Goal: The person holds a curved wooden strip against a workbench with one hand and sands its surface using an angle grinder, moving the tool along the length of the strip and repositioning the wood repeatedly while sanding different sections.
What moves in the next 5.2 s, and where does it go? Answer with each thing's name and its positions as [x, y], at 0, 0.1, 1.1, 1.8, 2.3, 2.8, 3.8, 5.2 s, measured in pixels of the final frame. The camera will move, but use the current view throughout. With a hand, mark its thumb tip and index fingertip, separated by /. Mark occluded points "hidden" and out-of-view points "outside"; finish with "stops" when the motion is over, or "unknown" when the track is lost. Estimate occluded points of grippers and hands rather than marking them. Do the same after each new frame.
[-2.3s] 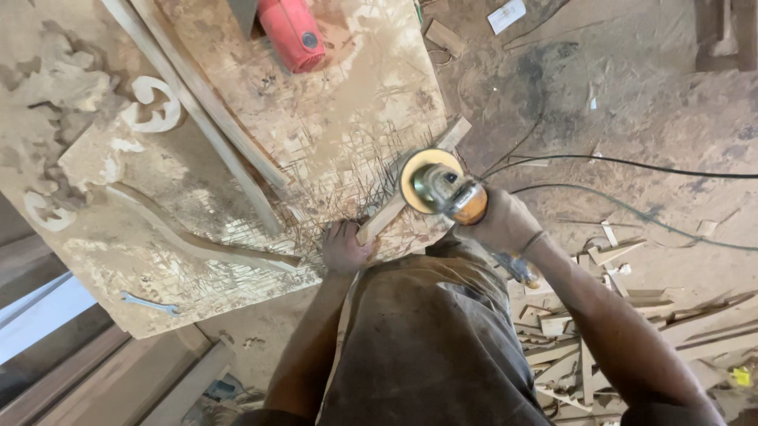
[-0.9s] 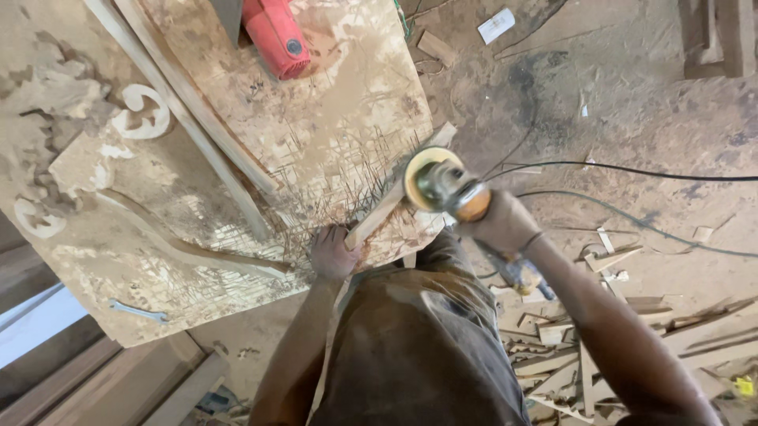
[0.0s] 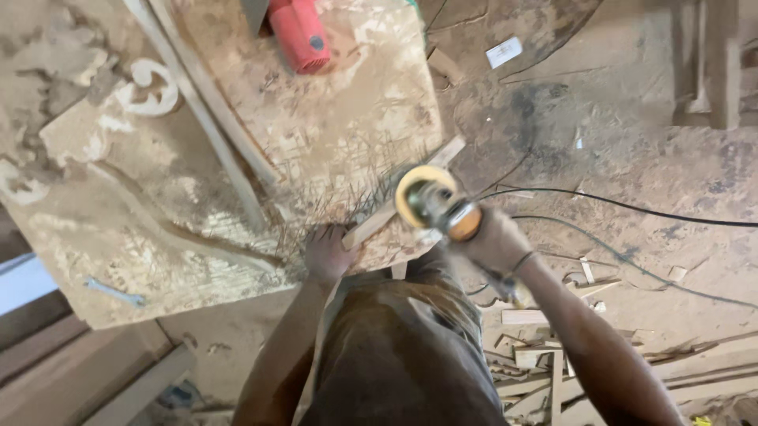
angle grinder with sanding disc: [459, 220] [497, 190] [520, 169] [523, 170] [578, 195] [567, 206] [535, 248] [493, 174]
curved wooden strip: [388, 211] [387, 212] [394, 204] [390, 209] [391, 200] [322, 175] [366, 202] [385, 214]
left hand: [359, 240]/[346, 230] [361, 243]/[347, 231] [356, 246]/[344, 233] [356, 251]/[340, 241] [398, 223]/[374, 195] [318, 172]/[326, 168] [354, 231]/[325, 211] [340, 249]/[333, 236]
right hand: [450, 244]/[465, 220] [478, 214]/[490, 203] [499, 187]/[506, 176] [506, 186]/[519, 178] [565, 200]/[566, 186] [558, 210]/[560, 192] [526, 254]/[529, 236] [477, 194]/[505, 178]

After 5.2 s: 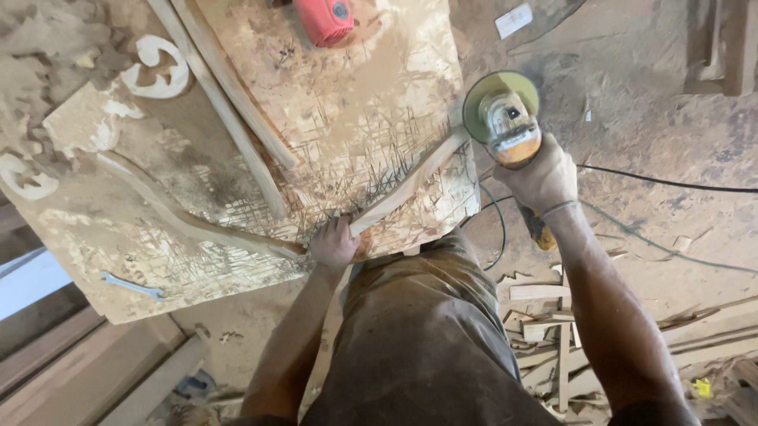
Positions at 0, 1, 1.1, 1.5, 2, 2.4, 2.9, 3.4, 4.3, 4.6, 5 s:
angle grinder with sanding disc: [516, 148] [520, 151] [523, 152] [444, 216] [499, 163] [491, 182] [438, 225] [498, 169] [471, 195] [515, 155] [552, 178]
curved wooden strip: [400, 194] [398, 191] [399, 189] [379, 207] [392, 198] [393, 191] [375, 210] [391, 195] [392, 195] [392, 191] [400, 181]
left hand: [356, 232]/[348, 219] [355, 232]/[345, 217] [353, 227]/[345, 212] [354, 229]/[344, 215] [351, 229]/[344, 218] [352, 227]/[343, 215] [352, 228]/[344, 215] [354, 225]/[342, 217] [355, 225]/[344, 219] [351, 224]/[342, 216] [371, 227]/[353, 207]
right hand: [500, 170]/[530, 151] [503, 173]/[535, 151] [502, 176]/[533, 153] [437, 246]/[445, 221] [480, 186]/[503, 165] [470, 206]/[485, 186] [432, 249]/[453, 221] [480, 195]/[498, 175] [459, 222]/[471, 201] [493, 177]/[525, 162] [522, 189]/[534, 177]

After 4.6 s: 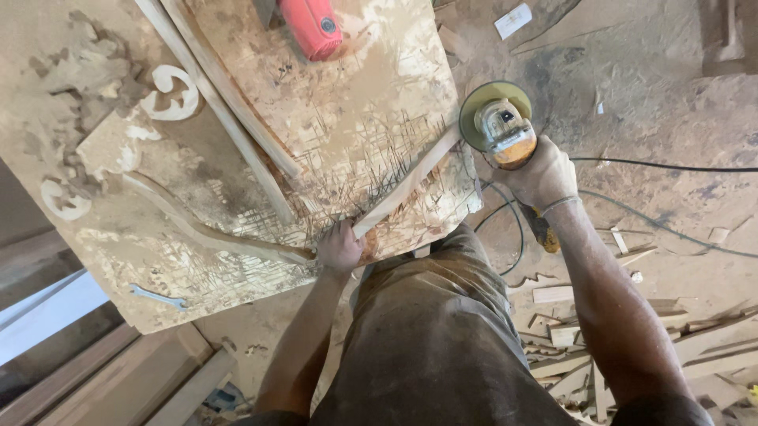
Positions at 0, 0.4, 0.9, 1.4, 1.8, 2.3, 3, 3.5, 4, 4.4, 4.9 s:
angle grinder with sanding disc: [514, 149] [553, 169] [545, 212] [468, 209] [430, 225] [431, 218] [489, 185] [456, 197] [485, 174] [448, 196] [482, 155]
curved wooden strip: [398, 195] [404, 184] [388, 205] [389, 207] [380, 219] [385, 215] [389, 204] [389, 201] [388, 193] stops
left hand: [360, 229]/[351, 222] [377, 231]/[360, 213] [327, 247]/[326, 210] [350, 253]/[344, 247] [348, 253]/[343, 244] [350, 252]/[345, 245] [352, 247]/[346, 241] [347, 247]/[340, 239] [344, 241]/[337, 236] [344, 244]/[336, 236] [341, 240]/[330, 227]
right hand: [493, 173]/[526, 156] [523, 182]/[535, 169] [523, 229]/[529, 210] [451, 233]/[471, 214] [420, 251]/[433, 230] [422, 244]/[444, 218] [467, 210]/[496, 192] [448, 221]/[470, 193] [471, 203]/[499, 185] [441, 223]/[464, 205] [469, 186]/[494, 164]

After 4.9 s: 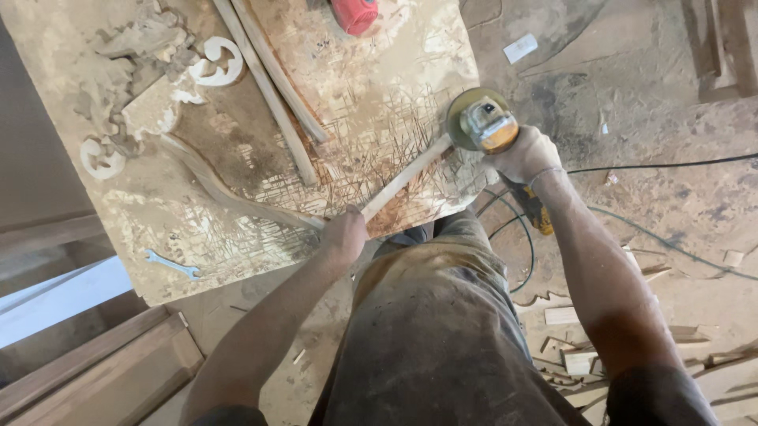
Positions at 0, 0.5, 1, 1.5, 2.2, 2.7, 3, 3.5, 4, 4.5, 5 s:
angle grinder with sanding disc: [497, 137] [460, 180] [512, 142] [454, 187] [529, 138] [469, 185] [455, 183] [518, 152] [488, 172] [568, 158] [600, 188]
left hand: [358, 225]/[347, 213] [346, 226]/[341, 220] [342, 228]/[339, 224] [336, 231]/[331, 214] [332, 217]/[328, 205] [333, 213]/[331, 198] [334, 222]/[331, 205] [338, 217]/[335, 209] [335, 219]/[333, 206] [346, 217]/[338, 213] [359, 213]/[344, 203]
right hand: [485, 165]/[509, 148] [452, 203]/[475, 184] [496, 166]/[515, 155] [447, 208]/[468, 192] [511, 152]/[524, 147] [454, 205]/[470, 192] [448, 208]/[472, 190] [496, 171]/[515, 157] [476, 193]/[498, 178] [548, 165]/[550, 157] [585, 192]/[588, 181]

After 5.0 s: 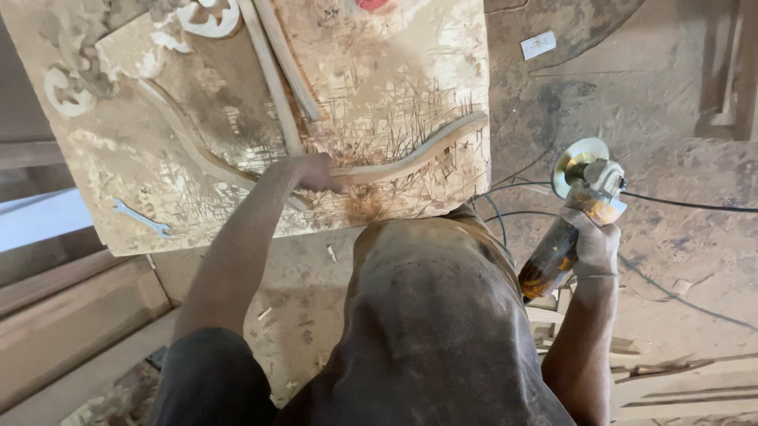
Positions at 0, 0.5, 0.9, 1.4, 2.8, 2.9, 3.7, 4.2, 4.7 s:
angle grinder with sanding disc: [585, 213] [554, 196] [504, 191] [455, 197] [520, 170] [490, 184] [566, 172] [494, 198] [505, 177]
curved wooden strip: [393, 169] [420, 169] [414, 173] [398, 188] [410, 172] [409, 174] [405, 177] [414, 181] [413, 180]
left hand: [346, 194]/[332, 180] [350, 207]/[358, 178] [358, 210]/[352, 203] [354, 212]/[351, 203] [350, 209]/[348, 201] [345, 213]/[346, 200] [344, 208]/[336, 188] [348, 204]/[347, 197] [352, 200]/[351, 193]
right hand: [570, 214]/[576, 203] [530, 205]/[539, 190] [481, 205]/[491, 196] [440, 221]/[448, 208] [494, 184]/[512, 174] [470, 204]/[485, 189] [543, 183]/[550, 173] [471, 214]/[483, 204] [487, 200]/[510, 184]

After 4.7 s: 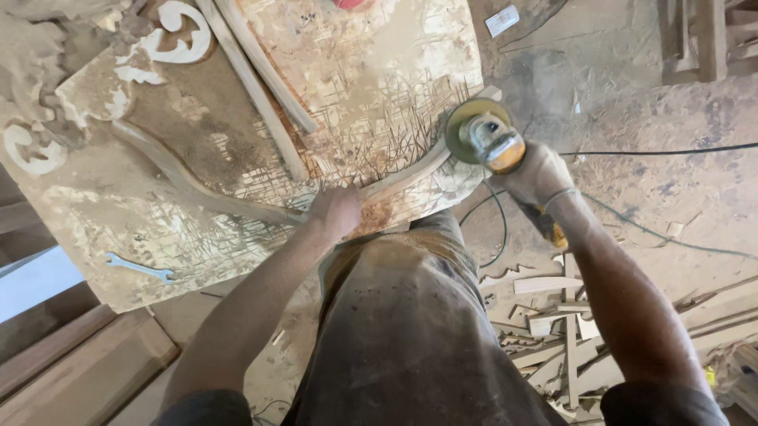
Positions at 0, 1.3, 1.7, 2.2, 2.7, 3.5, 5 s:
angle grinder with sanding disc: [505, 155] [528, 136] [484, 170] [491, 156] [471, 188] [475, 185] [516, 146]
left hand: [352, 206]/[349, 200] [340, 218]/[334, 207] [344, 218]/[339, 213] [354, 219]/[347, 202] [347, 216]/[342, 208] [358, 207]/[352, 203] [360, 204]/[351, 199]
right hand: [491, 182]/[510, 162] [504, 160]/[515, 150] [480, 195]/[495, 178] [492, 182]/[506, 168] [460, 209]/[478, 191] [461, 209]/[485, 193] [497, 173]/[532, 157]

